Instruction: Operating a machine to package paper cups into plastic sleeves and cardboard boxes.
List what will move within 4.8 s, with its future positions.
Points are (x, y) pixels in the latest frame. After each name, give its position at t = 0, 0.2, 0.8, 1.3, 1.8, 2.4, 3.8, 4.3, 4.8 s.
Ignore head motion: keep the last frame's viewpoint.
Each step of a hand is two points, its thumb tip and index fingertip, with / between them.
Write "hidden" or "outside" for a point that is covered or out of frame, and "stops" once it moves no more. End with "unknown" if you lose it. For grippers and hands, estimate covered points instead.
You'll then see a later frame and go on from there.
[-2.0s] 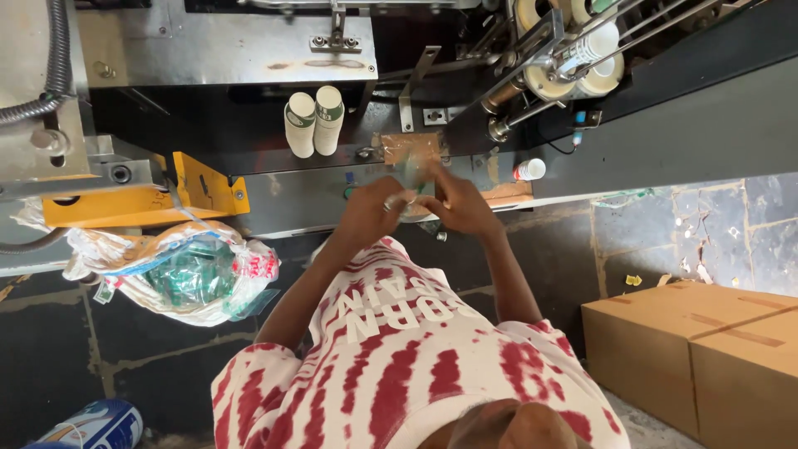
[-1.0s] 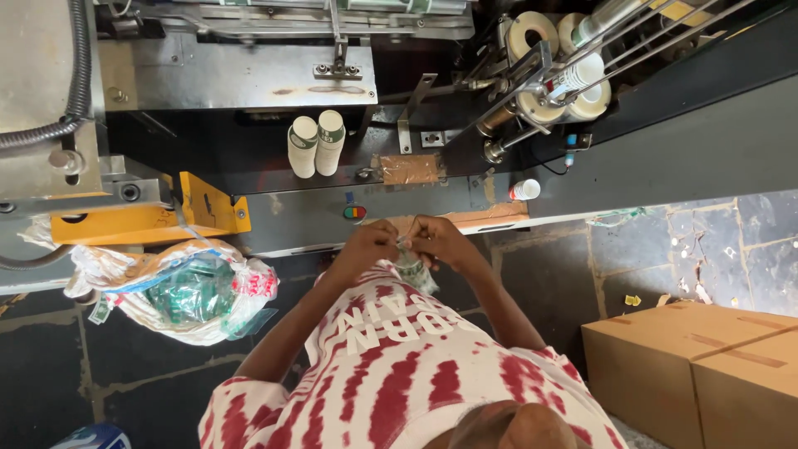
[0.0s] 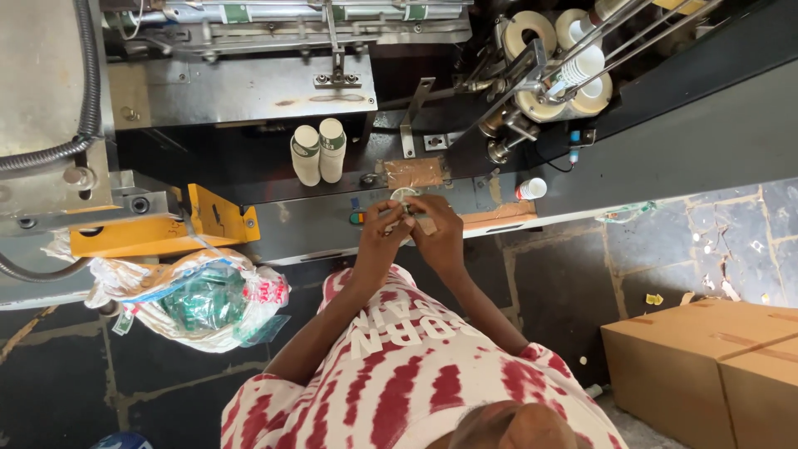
stack of paper cups in a plastic sleeve: (404, 200) (405, 203) (409, 220) (407, 257) hidden hidden hidden hidden hidden
clear plastic sleeve with green print: hidden hidden hidden hidden hidden hidden (333, 250) (370, 180) (377, 212)
left hand: (410, 220)/(412, 211) (408, 221)/(413, 211) (395, 226)/(403, 218) (408, 207)/(411, 205) (468, 223)/(463, 215) (360, 279)/(362, 264) (331, 277)/(326, 273) (242, 220)/(239, 216) (381, 216)/(381, 216)
right hand: (405, 217)/(408, 195) (414, 208)/(429, 182) (415, 223)/(428, 185) (413, 230)/(409, 232) (588, 279)/(613, 265) (581, 221)/(574, 209) (365, 218)/(359, 220) (492, 132)/(484, 136) (383, 249)/(383, 247)

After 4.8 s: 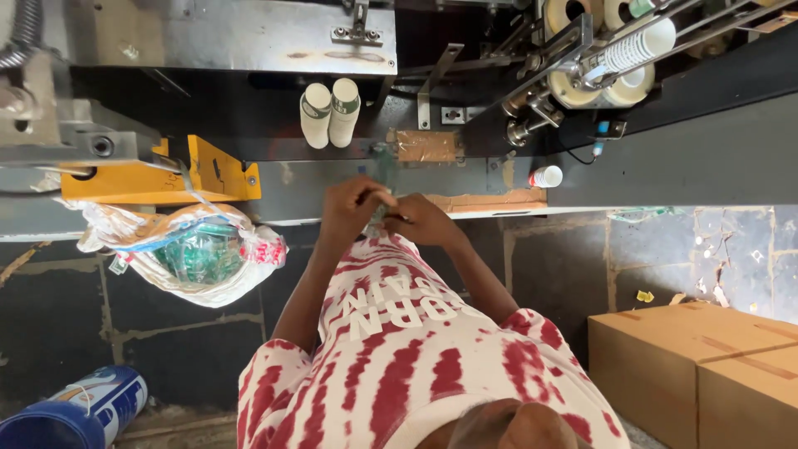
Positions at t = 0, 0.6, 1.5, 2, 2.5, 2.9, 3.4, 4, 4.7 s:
stack of white and green paper cups: (344, 112) (344, 112) (344, 112) (344, 112) (344, 112) (360, 139) (355, 203) (341, 233) (315, 236)
clear plastic sleeve with green print: (382, 187) (429, 166) (410, 233) (393, 207) (384, 145) (386, 172) (354, 200) (360, 206) (342, 216)
left hand: (386, 192)/(386, 192) (313, 171)/(311, 175) (381, 213)/(382, 209) (387, 212)/(388, 214) (352, 141)/(352, 139) (346, 146)/(349, 148) (338, 170)/(342, 170) (377, 210)/(373, 193) (384, 187)/(377, 190)
right hand: (384, 226)/(384, 223) (537, 154)/(525, 163) (398, 234)/(400, 223) (394, 229)/(393, 180) (356, 85)/(348, 65) (356, 120)/(360, 115) (352, 179)/(342, 156) (414, 156)/(412, 153) (393, 206)/(391, 185)

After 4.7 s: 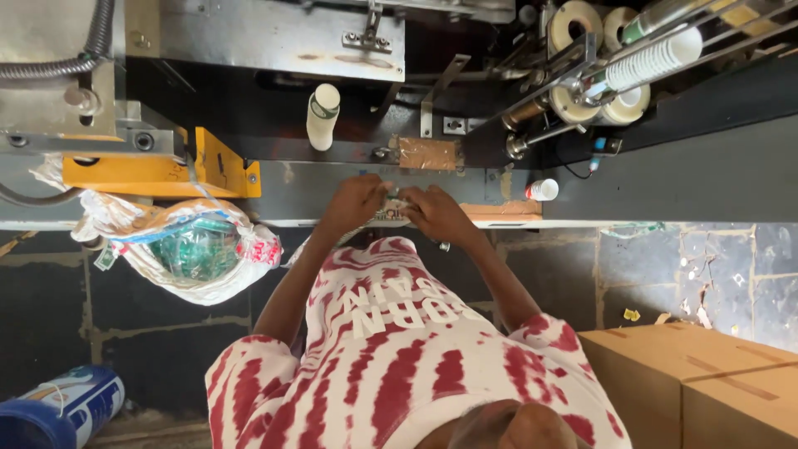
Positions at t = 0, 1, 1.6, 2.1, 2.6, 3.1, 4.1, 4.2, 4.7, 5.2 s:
stack of white and green paper cups: (322, 239) (410, 226) (411, 168) (424, 226) hidden hidden hidden hidden hidden hidden
clear plastic sleeve with green print: (349, 221) (410, 221) (412, 172) (424, 226) hidden hidden hidden hidden hidden hidden
clear plastic sleeve with green print: hidden hidden hidden hidden hidden hidden (379, 230) (377, 225) (410, 213) (403, 218)
left hand: (392, 194)/(385, 197) (405, 195)/(395, 205) (418, 205)/(418, 190) (424, 200)/(432, 198) (462, 237)/(464, 227) (233, 251)/(228, 255) (346, 253)/(343, 256) (337, 238)/(336, 240) (315, 200)/(314, 197) (412, 213)/(411, 213)
right hand: (400, 213)/(399, 193) (412, 195)/(411, 201) (423, 195)/(425, 173) (426, 207)/(426, 207) (677, 336)/(712, 341) (741, 272)/(736, 258) (411, 214)/(412, 210) (422, 210)/(426, 215) (494, 215)/(481, 226) (398, 240)/(395, 220)

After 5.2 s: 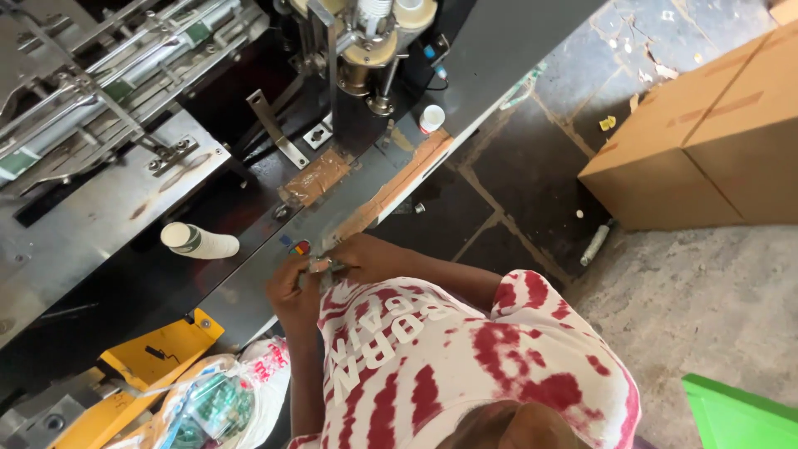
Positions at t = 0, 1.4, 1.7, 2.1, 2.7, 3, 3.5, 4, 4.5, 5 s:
stack of white and green paper cups: (199, 241) (199, 241) (199, 241) (199, 241) (199, 241) (219, 227) (283, 316) (303, 336) (288, 362) (275, 359)
clear plastic sleeve with green print: (324, 266) (338, 257) (347, 275) (320, 287) (232, 243) (247, 252) (276, 308) (288, 297) (286, 349) (274, 352)
left hand: (320, 263)/(320, 263) (317, 263)/(324, 248) (318, 281)/(323, 282) (344, 328)/(329, 340) (205, 248)/(203, 241) (188, 239)/(187, 239) (221, 230)/(221, 229) (285, 262)/(291, 260) (300, 265)/(292, 268) (281, 271)/(288, 275)
right hand: (341, 280)/(326, 266) (346, 250)/(328, 243) (350, 290)/(344, 281) (356, 303)/(365, 289) (224, 213)/(228, 218) (213, 211)/(215, 211) (250, 261)/(252, 265) (254, 185)/(255, 183) (310, 253)/(287, 250) (306, 270)/(293, 272)

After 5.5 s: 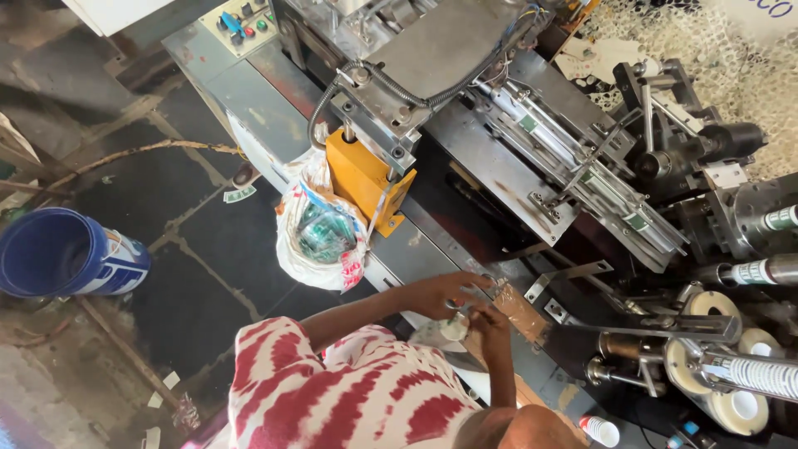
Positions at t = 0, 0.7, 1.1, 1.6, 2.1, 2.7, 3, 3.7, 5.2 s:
stack of white and green paper cups: (441, 332) (434, 344) (413, 324) (431, 337) (449, 343) (473, 346) (476, 340) (463, 316) outside
clear plastic sleeve with green print: (446, 328) (435, 341) (417, 325) (427, 336) (436, 338) (454, 319) (467, 322) (460, 313) outside
left hand: (457, 321)/(482, 309) (441, 321)/(443, 324) (440, 312)/(439, 315) (437, 331)/(448, 331) (464, 331)/(471, 330) (520, 281)/(519, 280) (542, 321)/(553, 292) (500, 347)/(510, 318) (447, 354)/(454, 338)
right hand: (473, 314)/(469, 314) (449, 334)/(444, 334) (438, 314)/(435, 312) (448, 327)/(449, 321) (476, 341)/(478, 326) (512, 317)/(495, 316) (529, 334)/(511, 331) outside/(760, 445) outside

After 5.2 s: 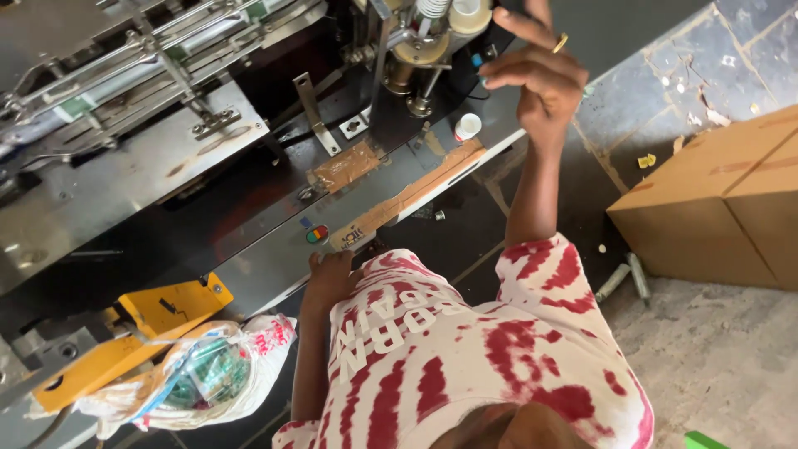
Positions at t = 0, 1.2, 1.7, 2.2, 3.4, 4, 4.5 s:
long stack of white paper cups: (433, 9) outside outside outside (330, 209) hidden hidden
left hand: (363, 272)/(351, 258) (364, 283)/(346, 271) (368, 283)/(351, 272) (363, 282)/(350, 265) (361, 219)/(360, 211) (575, 214)/(588, 204) (685, 150)/(687, 149)
right hand: (520, 59)/(492, 75) (436, 13)/outside (438, 2)/outside outside (418, 221)/(401, 209) (595, 232)/(585, 229) (700, 147)/(681, 148)

